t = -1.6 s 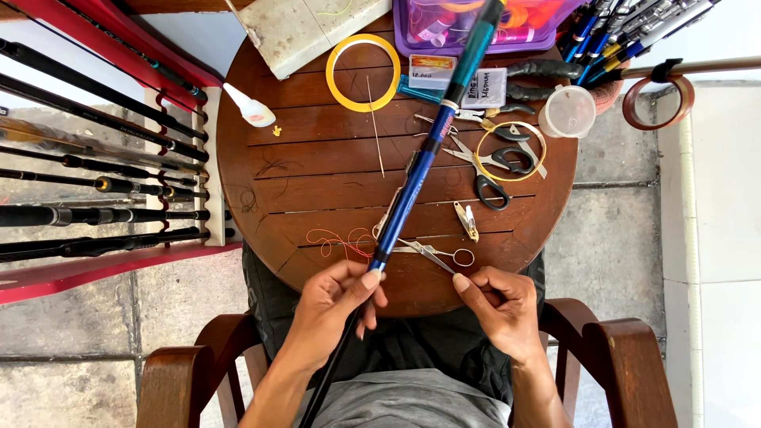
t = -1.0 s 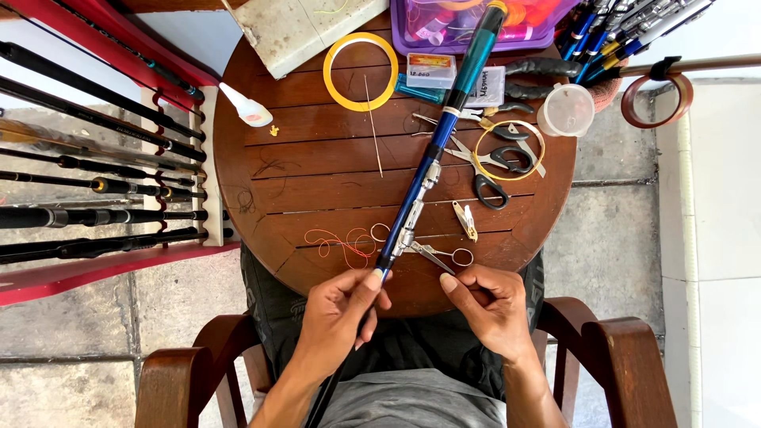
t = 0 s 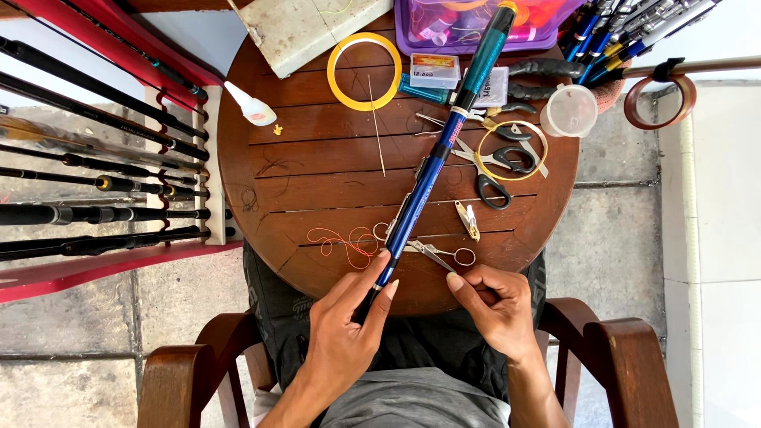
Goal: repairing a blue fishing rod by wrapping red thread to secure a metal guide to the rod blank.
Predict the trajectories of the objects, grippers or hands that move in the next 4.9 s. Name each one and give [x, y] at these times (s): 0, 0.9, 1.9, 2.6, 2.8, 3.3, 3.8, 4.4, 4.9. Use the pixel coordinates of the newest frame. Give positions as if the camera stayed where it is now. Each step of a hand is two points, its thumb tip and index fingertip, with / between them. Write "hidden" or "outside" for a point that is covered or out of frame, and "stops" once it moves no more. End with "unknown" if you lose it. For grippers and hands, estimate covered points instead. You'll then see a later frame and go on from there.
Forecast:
blue telescopic fishing rod: [415, 204] [403, 202] [312, 183] [310, 181] [311, 182] [318, 182] [323, 184] [327, 181] [330, 181]
red thread: [342, 244] [342, 244] [329, 240] [355, 239] [356, 228] stops
small silver scissors: [424, 248] [424, 248] [424, 248] [424, 248] [424, 248] [424, 248] [424, 248] [384, 256] [375, 274]
left hand: [392, 292]/[385, 253] [380, 287]/[373, 254] [315, 262]/[299, 230] [315, 261]/[297, 229] [317, 261]/[299, 229] [322, 262]/[306, 230] [323, 261]/[309, 231] [327, 261]/[313, 230] [329, 260]/[315, 229]
right hand: [451, 278]/[467, 305] [415, 266]/[411, 265] [336, 245]/[337, 235] [375, 215]/[383, 215] [407, 202]/[412, 202] [376, 208]/[382, 201] [366, 209]/[376, 201] [374, 211]/[378, 209] [373, 203]/[377, 203]

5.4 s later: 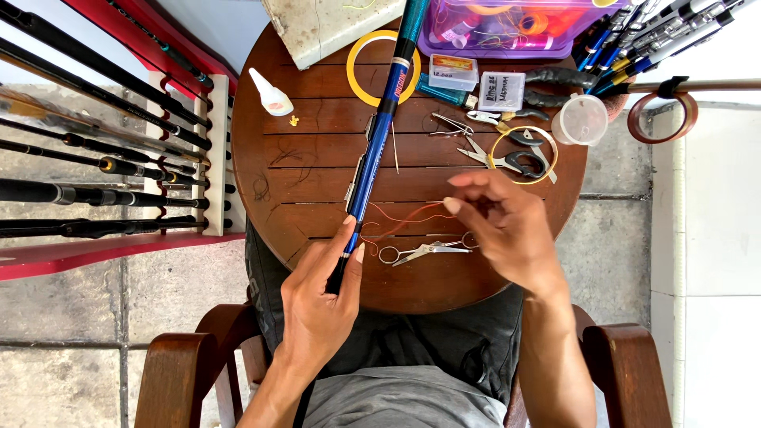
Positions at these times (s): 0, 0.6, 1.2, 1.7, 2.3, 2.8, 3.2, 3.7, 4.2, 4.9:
blue telescopic fishing rod: [366, 176] [465, 211] [458, 214] [449, 192] [437, 191] [516, 238] [495, 234] [458, 196] [448, 194] [454, 194]
red thread: [398, 221] [401, 205] [403, 189] [442, 256] [453, 180] [395, 228] [349, 266] [360, 278] [370, 275] [400, 258]
left hand: [358, 252]/[349, 220] [426, 302]/[428, 263] [422, 301]/[422, 263] [446, 300]/[422, 240] [409, 276]/[410, 243] [458, 324]/[469, 290] [447, 318]/[453, 283] [443, 293]/[429, 244] [422, 277]/[424, 240] [423, 274]/[430, 242]
right hand: [449, 207]/[452, 183] [508, 91]/[513, 89] [418, 257]/[433, 246] [429, 309]/[470, 294] [487, 230]/[510, 236] [516, 109]/[531, 112] [394, 278]/[423, 259] [436, 304]/[479, 300] [469, 266]/[487, 273] [452, 231]/[481, 256]

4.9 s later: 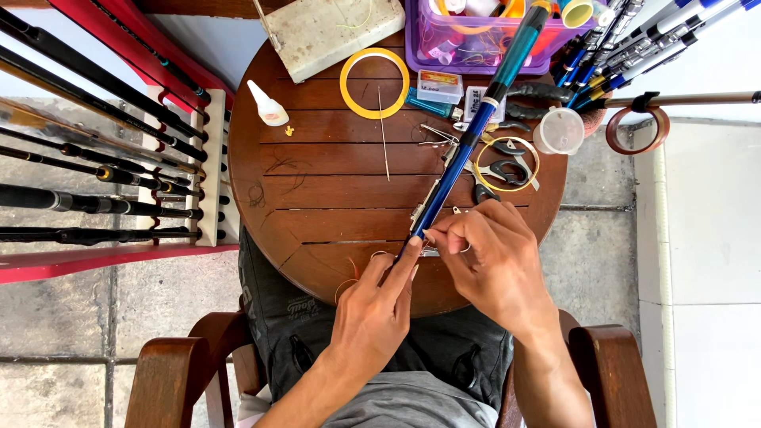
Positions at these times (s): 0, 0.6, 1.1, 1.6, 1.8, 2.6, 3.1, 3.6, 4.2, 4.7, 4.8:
blue telescopic fishing rod: [438, 196] [434, 203] [399, 186] [366, 180] [366, 180] [387, 200] [403, 201] [393, 198] [396, 199] [403, 203] [405, 204]
red thread: [386, 256] [409, 239] [379, 224] [351, 238] [349, 232] [355, 256] [360, 297] [380, 248] [367, 249] [366, 270] [367, 275]
left hand: [409, 273]/[415, 240] [403, 278]/[408, 245] [379, 265]/[379, 230] [350, 255]/[348, 223] [349, 254]/[347, 223] [375, 271]/[363, 253] [372, 268]/[378, 280] [382, 274]/[360, 269] [382, 273]/[366, 274] [389, 280]/[369, 276] [384, 279]/[374, 280]
right hand: [434, 228]/[461, 250] [465, 204]/[462, 208] [410, 277]/[413, 283] [471, 288]/[488, 310] [487, 294]/[502, 318] [480, 286]/[507, 315] [474, 283]/[499, 313] [472, 284]/[495, 313] [465, 284]/[490, 314] stops

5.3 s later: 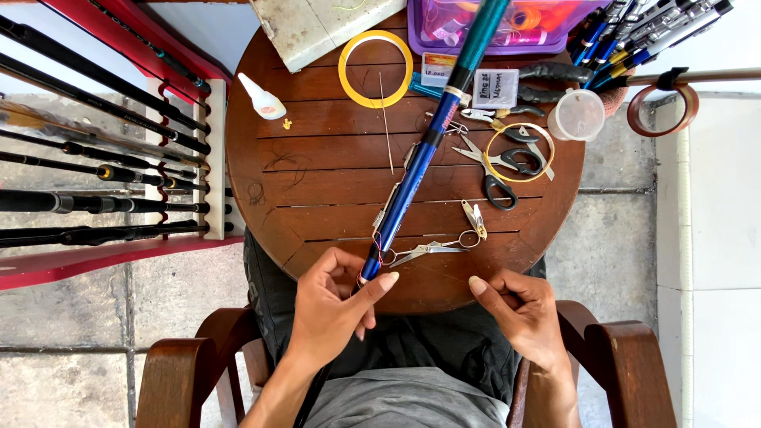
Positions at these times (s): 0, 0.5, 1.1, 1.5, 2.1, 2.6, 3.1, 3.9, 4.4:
blue telescopic fishing rod: [402, 200] [408, 202] [412, 200] [407, 202] [399, 194] [406, 198] [402, 194] [422, 208] [401, 200]
red thread: [373, 252] [373, 273] [381, 260] [375, 268] [375, 255] [372, 270] [374, 248] [384, 293] [370, 271]
thin black thread: [428, 270] [428, 270] [429, 271] [428, 270] [424, 269] [429, 269] [428, 268] [431, 273] [422, 284]
left hand: [391, 278]/[369, 279] [391, 282]/[377, 284] [384, 280]/[385, 286] [393, 282]/[374, 281] [390, 272]/[369, 265] [388, 280]/[373, 275] [391, 275]/[369, 268] [383, 275]/[405, 282] [395, 276]/[371, 269]
right hand: [473, 283]/[501, 314] [470, 283]/[498, 315] [471, 284]/[498, 316] [471, 282]/[496, 313] [469, 286]/[499, 317] [472, 285]/[503, 316] [474, 282]/[501, 314] [470, 283]/[497, 315] [461, 306]/[502, 331]

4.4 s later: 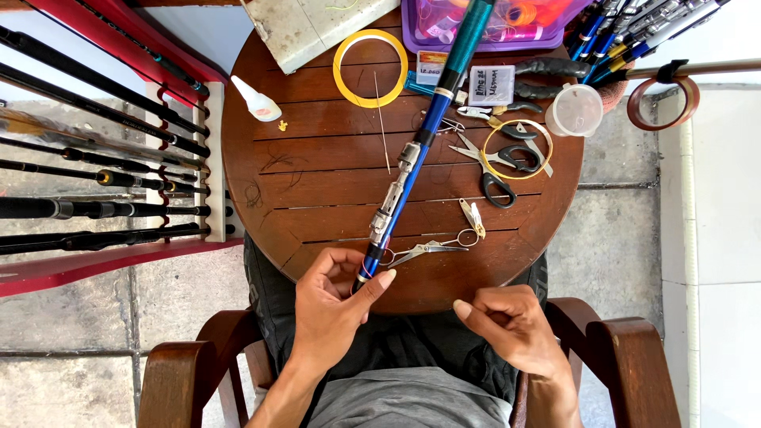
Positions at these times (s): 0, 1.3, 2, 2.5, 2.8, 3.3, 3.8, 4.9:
blue telescopic fishing rod: [396, 199] [418, 210] [411, 208] [411, 204] [423, 209] [423, 213] stops
red thread: [366, 271] [382, 275] [378, 274] [384, 261] [373, 320] [387, 280] stops
left hand: [390, 275]/[368, 269] [404, 289]/[381, 281] [394, 284]/[381, 287] [402, 290]/[378, 279] [389, 282]/[398, 291] [397, 290]/[391, 291] [403, 293]/[381, 286] [403, 296]/[393, 287]
right hand: [458, 304]/[500, 329] [457, 277]/[489, 308] [460, 290]/[499, 318] [458, 281]/[493, 311] [452, 281]/[488, 311] [455, 283]/[492, 313] stops

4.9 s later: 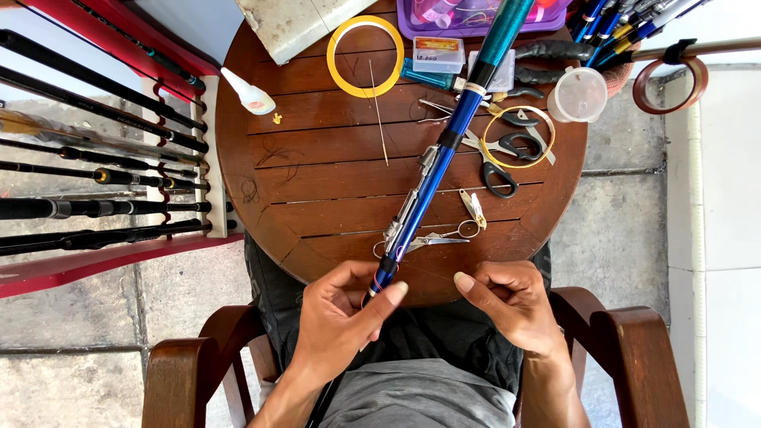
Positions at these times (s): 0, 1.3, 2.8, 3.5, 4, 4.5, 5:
blue telescopic fishing rod: [417, 208] [432, 208] [431, 209] [426, 210] [426, 212] [435, 218] [448, 225]
red thread: [382, 272] [393, 281] [381, 320] [396, 269] [393, 276] [392, 316] [393, 326]
left hand: [400, 291]/[390, 281] [413, 295]/[388, 283] [398, 284]/[408, 290] [404, 288]/[399, 287] [401, 288]/[397, 282] [402, 286]/[417, 295] [411, 293]/[429, 308]
right hand: [457, 279]/[493, 308] [447, 275]/[484, 305] [443, 273]/[481, 303] [446, 273]/[479, 303] [442, 270]/[473, 299] [441, 276]/[439, 283] [439, 278]/[432, 278]

